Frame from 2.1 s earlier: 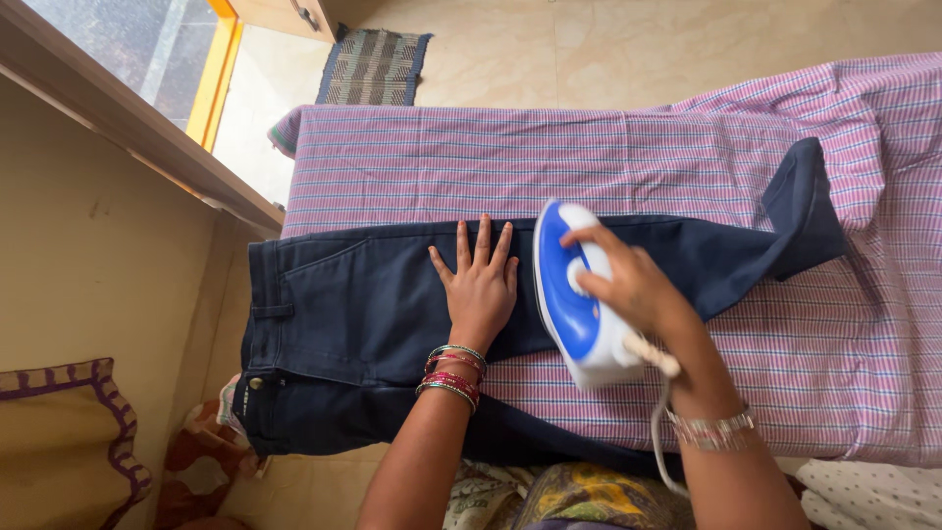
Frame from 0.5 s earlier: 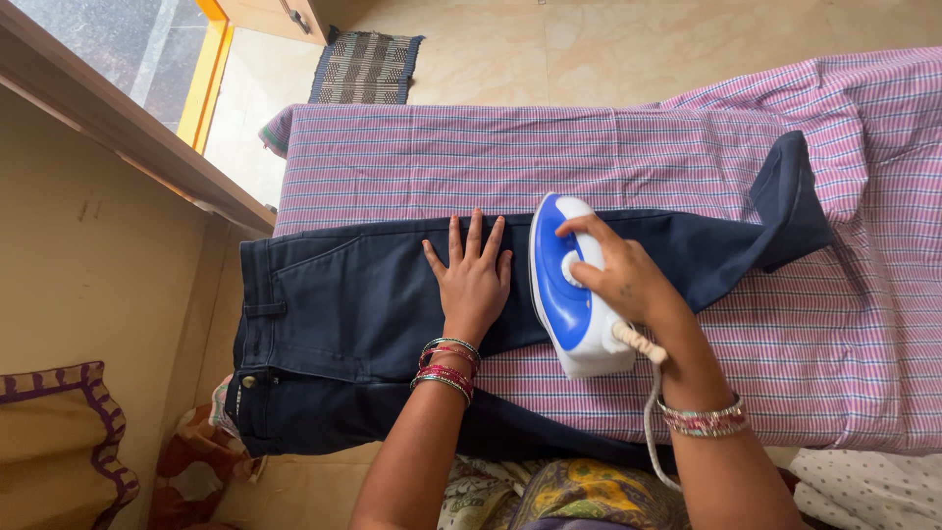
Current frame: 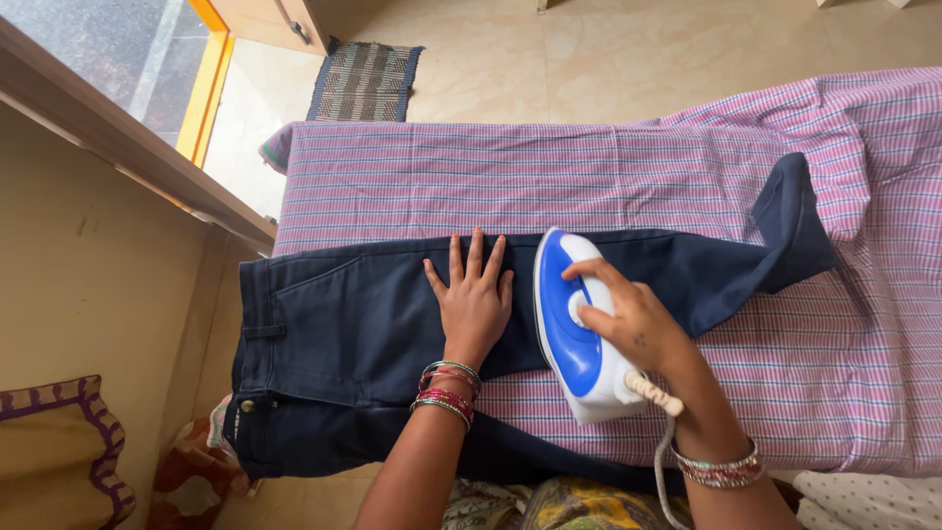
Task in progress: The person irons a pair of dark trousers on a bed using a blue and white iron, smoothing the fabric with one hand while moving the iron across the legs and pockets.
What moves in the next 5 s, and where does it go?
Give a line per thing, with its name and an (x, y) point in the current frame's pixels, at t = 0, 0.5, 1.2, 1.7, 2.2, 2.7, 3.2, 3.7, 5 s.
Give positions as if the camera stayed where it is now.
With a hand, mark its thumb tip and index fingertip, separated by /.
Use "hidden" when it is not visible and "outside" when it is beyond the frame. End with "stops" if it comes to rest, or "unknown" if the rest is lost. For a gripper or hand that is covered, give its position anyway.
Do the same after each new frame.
blue and white iron: (587, 324) (586, 307) (567, 290) (555, 369) (526, 302) (561, 327) (593, 331) (594, 327) (618, 289)
left hand: (510, 274)/(500, 238) (521, 273)/(500, 238) (498, 269)/(497, 235) (483, 254)/(470, 222) (483, 251)/(463, 221) (486, 252)/(476, 225) (488, 251)/(486, 231) (488, 256)/(488, 239) (558, 279)/(558, 244)
right hand: (582, 310)/(571, 274) (582, 285)/(569, 252) (561, 273)/(551, 239) (545, 364)/(531, 330) (519, 286)/(504, 248) (554, 315)/(543, 278) (586, 317)/(572, 281) (589, 313)/(577, 273) (616, 267)/(607, 228)

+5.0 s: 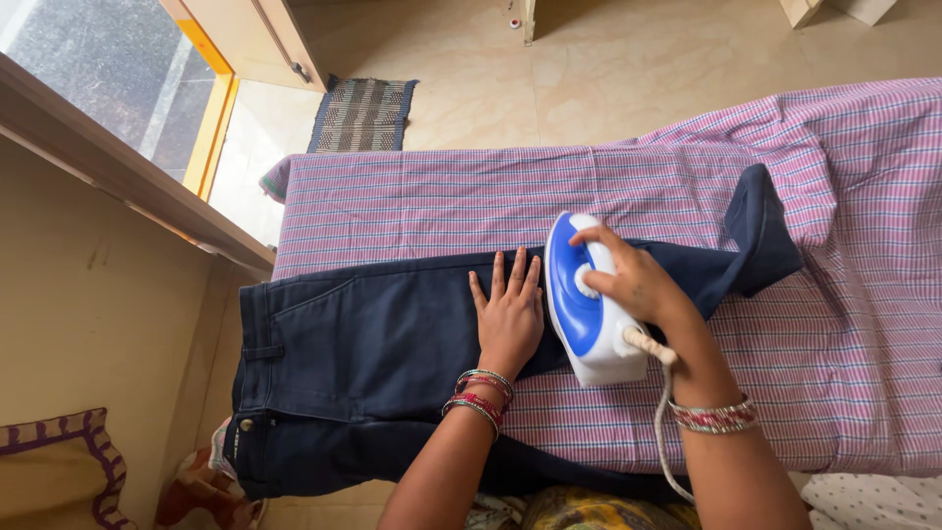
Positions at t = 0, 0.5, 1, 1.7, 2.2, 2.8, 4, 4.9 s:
blue and white iron: (592, 299) (623, 377) (588, 291) (564, 316) (565, 346) (533, 316) (477, 338) (477, 338)
dark navy trousers: (475, 330) (475, 330) (475, 330) (475, 330) (475, 330) (475, 330) (419, 336) (439, 337)
left hand: (537, 292)/(535, 258) (536, 289)/(534, 256) (535, 290)/(532, 257) (498, 289)/(490, 255) (494, 288)/(488, 256) (471, 289)/(472, 251) (147, 302)/(106, 303) (428, 302)/(422, 271)
right hand: (587, 277)/(578, 240) (614, 366)/(606, 324) (579, 271)/(571, 232) (553, 301)/(540, 264) (553, 333)/(540, 296) (517, 303)/(501, 265) (448, 323)/(445, 274) (707, 290)/(781, 260)

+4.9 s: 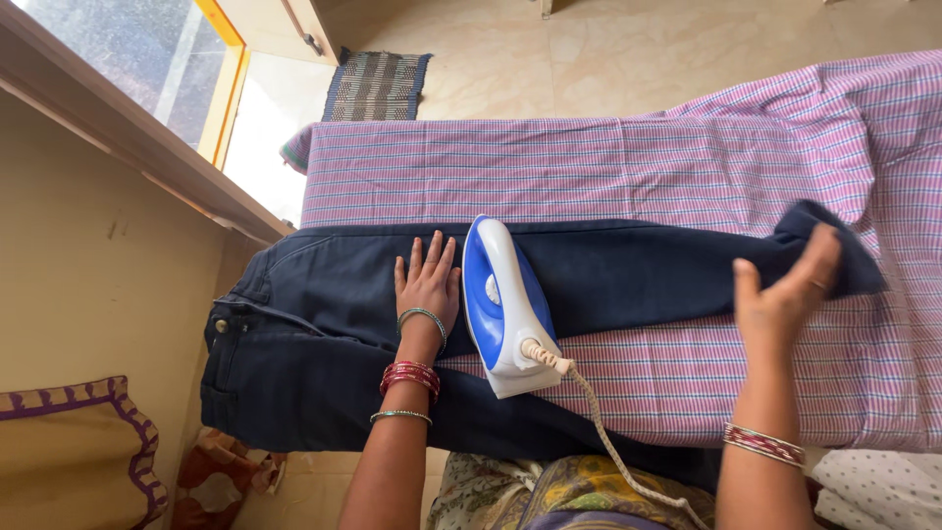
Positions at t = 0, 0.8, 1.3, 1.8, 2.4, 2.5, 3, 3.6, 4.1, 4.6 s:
blue and white iron: (506, 306) (506, 306) (506, 306) (531, 290) (521, 243) (519, 235) (710, 229) (519, 244) (680, 247) (540, 266)
left hand: (457, 268)/(451, 237) (454, 266)/(450, 235) (454, 267)/(452, 235) (450, 268)/(449, 237) (431, 263)/(405, 221) (427, 262)/(398, 221) (435, 261)/(419, 227) (427, 251)/(391, 222) (428, 251)/(414, 226) (423, 250)/(412, 226)
right hand: (741, 262)/(822, 231) (889, 240)/(880, 246) (686, 294)/(670, 277) (521, 287)/(508, 208) (480, 199)/(511, 220) (484, 187)/(509, 209) (705, 174)/(722, 198) (488, 200)/(507, 222) (670, 201)/(684, 221) (512, 221)/(529, 240)

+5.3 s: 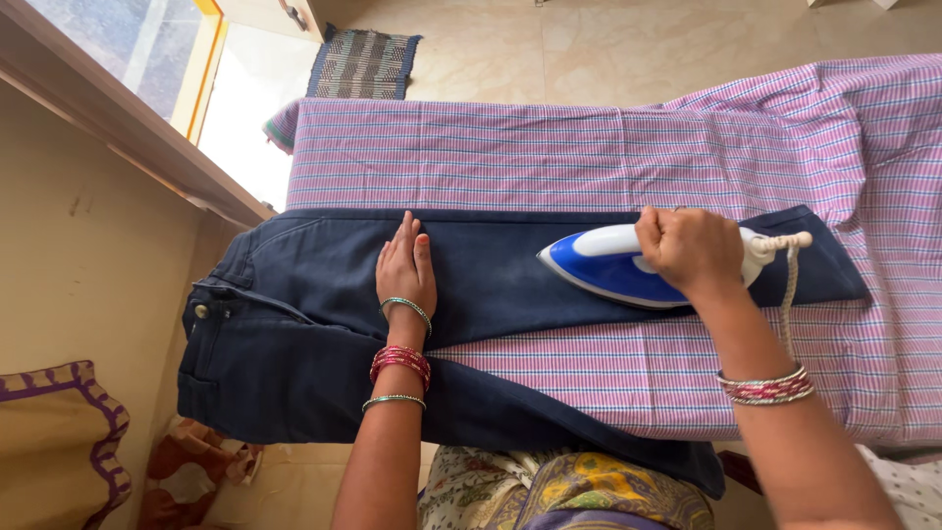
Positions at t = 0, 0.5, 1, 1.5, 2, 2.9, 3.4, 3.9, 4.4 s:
blue and white iron: (651, 264) (539, 276) (648, 270) (538, 285) (628, 279) (503, 310) (488, 286) (488, 286) (489, 327)
left hand: (419, 236)/(408, 212) (419, 237)/(408, 213) (420, 236)/(409, 212) (420, 235)/(409, 212) (422, 235)/(412, 213) (419, 237)/(414, 214) (425, 238)/(419, 218) (462, 269)/(439, 242) (486, 303)/(450, 257)
right hand: (643, 209)/(658, 237) (514, 230)/(530, 252) (634, 226)/(643, 244) (511, 248)/(525, 266) (609, 243)/(617, 257) (477, 276)/(463, 236) (602, 260)/(608, 232) (705, 284)/(714, 274) (709, 284)/(715, 276)

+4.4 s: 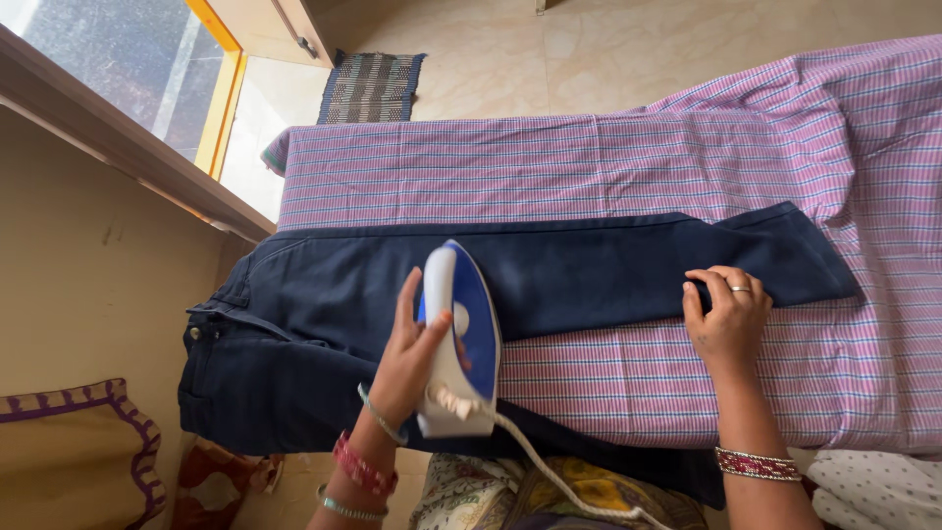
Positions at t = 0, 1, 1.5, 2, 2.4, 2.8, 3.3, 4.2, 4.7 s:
blue and white iron: (458, 339) (465, 328) (466, 322) (473, 333) (484, 336) (489, 325) (493, 290) (519, 297) (547, 308)
left hand: (445, 315)/(416, 272) (458, 303)/(422, 262) (462, 295)/(423, 254) (488, 325)/(435, 269) (502, 336)/(448, 271) (508, 324)/(455, 259) (513, 271)/(463, 211) (545, 282)/(495, 217) (578, 294)/(526, 225)

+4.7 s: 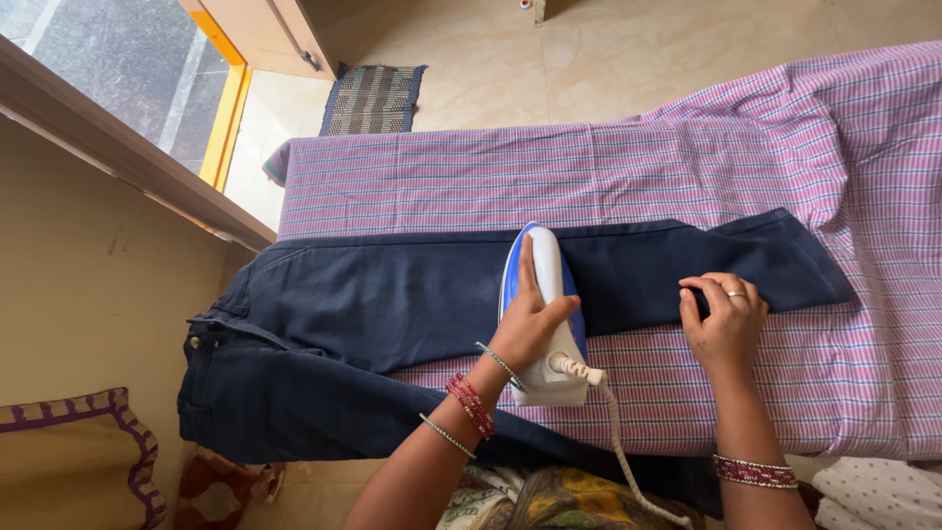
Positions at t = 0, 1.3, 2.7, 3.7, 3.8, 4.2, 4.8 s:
blue and white iron: (543, 315) (574, 317) (603, 319) (610, 311) stops
left hand: (572, 301)/(521, 233) (614, 308)/(555, 235) (651, 313)/(589, 239) (657, 300)/(594, 230) (661, 296)/(597, 226) (667, 303)/(603, 230) (663, 304)/(603, 232)
right hand: (683, 292)/(684, 284) (685, 292)/(688, 285) (687, 291)/(690, 285) (686, 289)/(690, 282) (687, 290)/(690, 282) (693, 289)/(697, 283) (769, 244)/(814, 232)

